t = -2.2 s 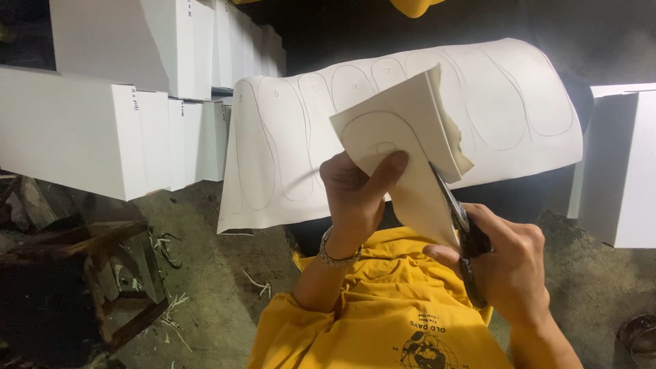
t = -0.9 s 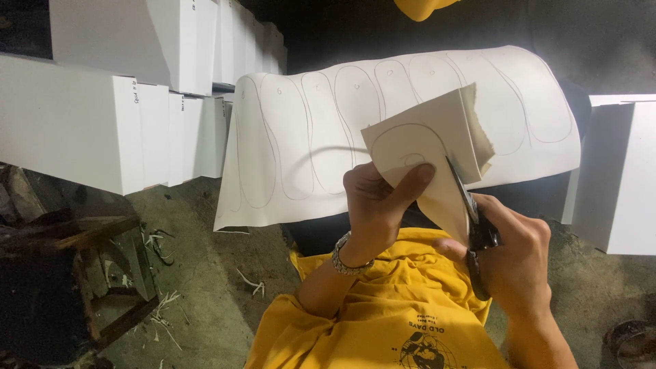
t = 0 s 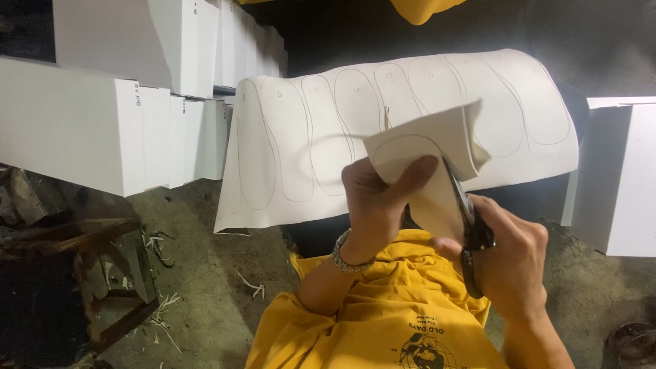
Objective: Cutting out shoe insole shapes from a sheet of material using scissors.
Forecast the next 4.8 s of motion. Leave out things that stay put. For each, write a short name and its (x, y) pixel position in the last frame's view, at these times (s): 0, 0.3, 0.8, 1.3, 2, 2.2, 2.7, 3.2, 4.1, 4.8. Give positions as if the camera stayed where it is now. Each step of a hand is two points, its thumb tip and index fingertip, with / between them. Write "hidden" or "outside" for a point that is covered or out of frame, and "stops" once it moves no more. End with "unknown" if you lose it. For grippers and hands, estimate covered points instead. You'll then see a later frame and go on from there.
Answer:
black scissors: (472, 221) (473, 225) (476, 228) (483, 228) (489, 236) (490, 237) (491, 238) (493, 239) (508, 237) (464, 235)
white insole cutout: (428, 190) (429, 197) (428, 202) (420, 202) (420, 222) (414, 218) (425, 217) (423, 220) (406, 226) (367, 216)
beige offcut scrap: hidden hidden (460, 142) (465, 163) (453, 177) (444, 173) (435, 168) (433, 169) (430, 162) (423, 153)
left hand: (426, 165)/(424, 158) (428, 173)/(426, 165) (434, 187)/(433, 173) (438, 198)/(441, 176) (442, 220)/(450, 206) (438, 222)/(448, 201) (437, 211)/(441, 204) (440, 214)/(444, 208) (377, 213)/(386, 225) (435, 197)/(442, 187)
right hand: (432, 245)/(460, 209) (432, 243)/(462, 209) (435, 249)/(464, 208) (444, 256)/(479, 220) (447, 266)/(482, 213) (451, 266)/(495, 225) (450, 268)/(480, 223) (451, 272)/(497, 239) (466, 265)/(490, 210) (424, 260)/(450, 208)

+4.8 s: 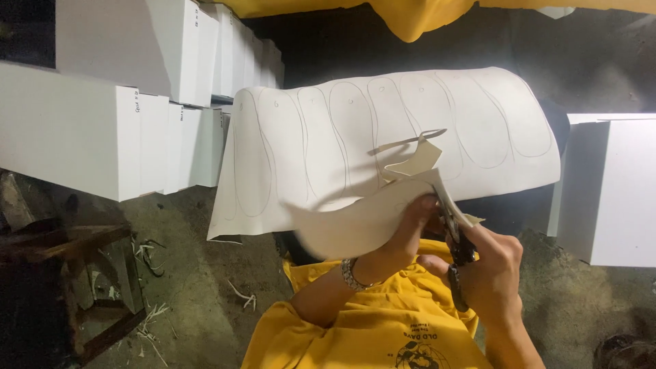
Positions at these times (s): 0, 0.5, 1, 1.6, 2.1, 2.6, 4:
black scissors: (457, 240) (459, 242) (461, 243) (463, 247) (468, 250) (473, 248) (479, 243)
white insole cutout: (364, 221) (360, 221) (365, 215) (362, 216) (346, 209) (335, 186) (355, 166)
beige offcut scrap: (418, 161) (420, 159) (414, 159) (408, 158) (394, 164) (384, 162) (400, 144)
left hand: (430, 204)/(436, 195) (422, 221)/(413, 205) (423, 225)/(420, 210) (425, 216)/(412, 194) (424, 228)/(422, 224) (423, 218)/(419, 202) (417, 227)/(420, 202)
right hand: (419, 264)/(444, 214) (425, 268)/(445, 218) (426, 267)/(450, 223) (427, 272)/(448, 227) (431, 274)/(449, 216) (436, 273)/(461, 231) (444, 269)/(474, 231)

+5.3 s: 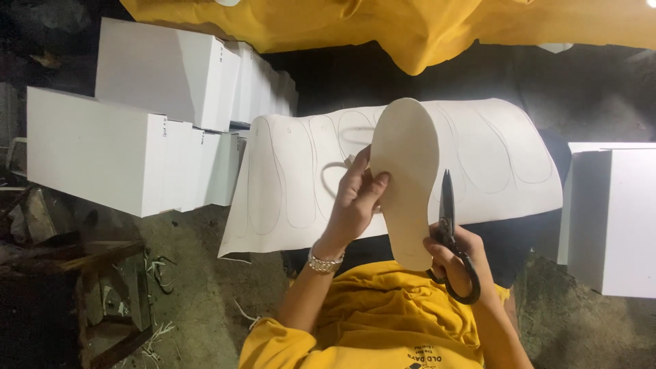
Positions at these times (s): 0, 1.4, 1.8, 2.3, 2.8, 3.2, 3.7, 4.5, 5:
black scissors: (448, 236) (442, 185) (448, 184) (445, 184) (446, 181) (447, 183) (449, 187) (450, 197) (475, 188)
white insole cutout: (407, 178) (403, 7) outside outside outside stops
beige offcut scrap: (346, 168) (346, 168) (346, 168) (346, 168) (346, 168) (346, 168) (346, 168) (346, 168) (404, 160)
scissors with red and yellow handles: hidden outside outside outside outside outside (372, 35) (147, 71) (170, 79)
left hand: (384, 176)/(384, 136) (415, 30)/outside (425, 2)/outside outside outside outside (390, 85)/(365, 21) (188, 54)/(152, 61) (398, 210)/(406, 152)
right hand: (429, 242)/(427, 242) (441, 176)/(418, 173) (445, 178)/(422, 174) (444, 179)/(420, 174) (443, 179)/(420, 174) (445, 178)/(421, 174) (446, 179)/(424, 176) (443, 190)/(431, 182) (474, 183)/(457, 168)

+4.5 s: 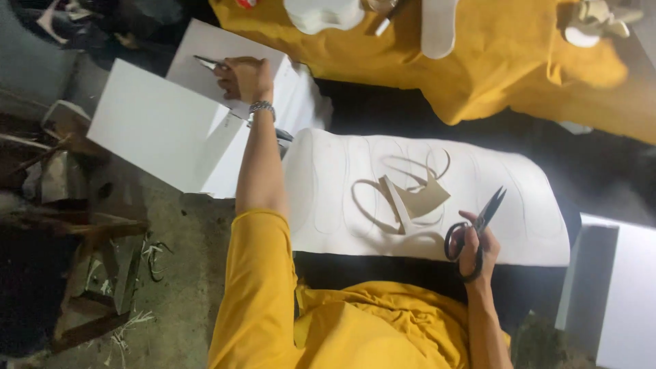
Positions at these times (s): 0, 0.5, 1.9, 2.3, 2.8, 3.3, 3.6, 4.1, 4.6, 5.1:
black scissors: (476, 232) (498, 229) (617, 265) (590, 278) (626, 293) (601, 367) outside (522, 354) (516, 352) (520, 340)
beige offcut scrap: (415, 198) (436, 193) hidden hidden hidden hidden hidden hidden (410, 152) (410, 152)
large white sheet with traced insole outlines: (415, 198) (415, 198) (424, 201) (426, 218) (432, 220) (417, 224) (433, 222) (429, 223) (414, 223) (407, 226)
scissors with red and yellow handles: (226, 69) (241, 80) (241, 80) (241, 80) (241, 80) (241, 80) (241, 80) (241, 80) hidden hidden
left hand: (264, 63)/(233, 62) (421, 236)/(437, 186) (465, 250)/(478, 235) (452, 295)/(463, 286) (497, 315)/(501, 324) (477, 293)/(468, 290) (496, 297)/(506, 322) (501, 302)/(507, 324) (486, 298)/(482, 296) (487, 320)/(474, 300)
right hand: (471, 223)/(459, 216) (499, 224)/(483, 209) (604, 250)/(601, 245) (572, 265)/(575, 263) (593, 281)/(599, 278) (580, 343)/(586, 333) outside (513, 340)/(495, 341) (495, 336)/(497, 348) (500, 323)/(497, 340)

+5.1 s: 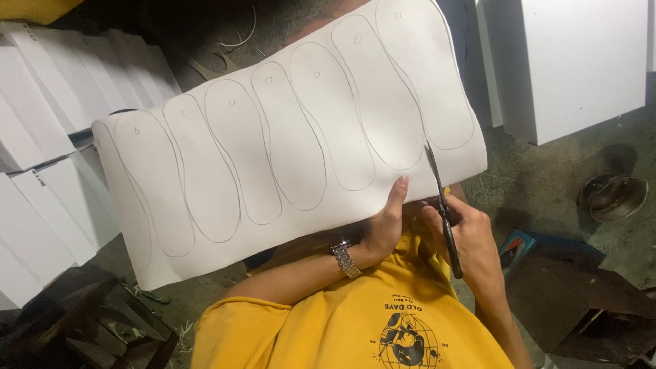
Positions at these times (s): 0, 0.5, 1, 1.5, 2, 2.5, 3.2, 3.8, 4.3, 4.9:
black scissors: (444, 209) (442, 201) (440, 196) (436, 195) (437, 191) (437, 186) (437, 179) (440, 180) (440, 175) (437, 159)
left hand: (416, 192)/(399, 174) (418, 195)/(405, 179) (424, 191)/(409, 170) (415, 194)/(407, 177) (415, 192)/(402, 169) (418, 193)/(403, 169) (418, 187)/(400, 166) (414, 185)/(402, 172) (411, 187)/(397, 174) (408, 185)/(420, 188)
right hand: (418, 207)/(425, 220) (422, 197)/(431, 220) (418, 193)/(428, 215) (410, 188)/(420, 214) (414, 185)/(423, 210) (414, 181)/(424, 207) (415, 175)/(428, 204) (417, 177)/(430, 201) (417, 172)/(433, 197) (409, 156)/(427, 172)

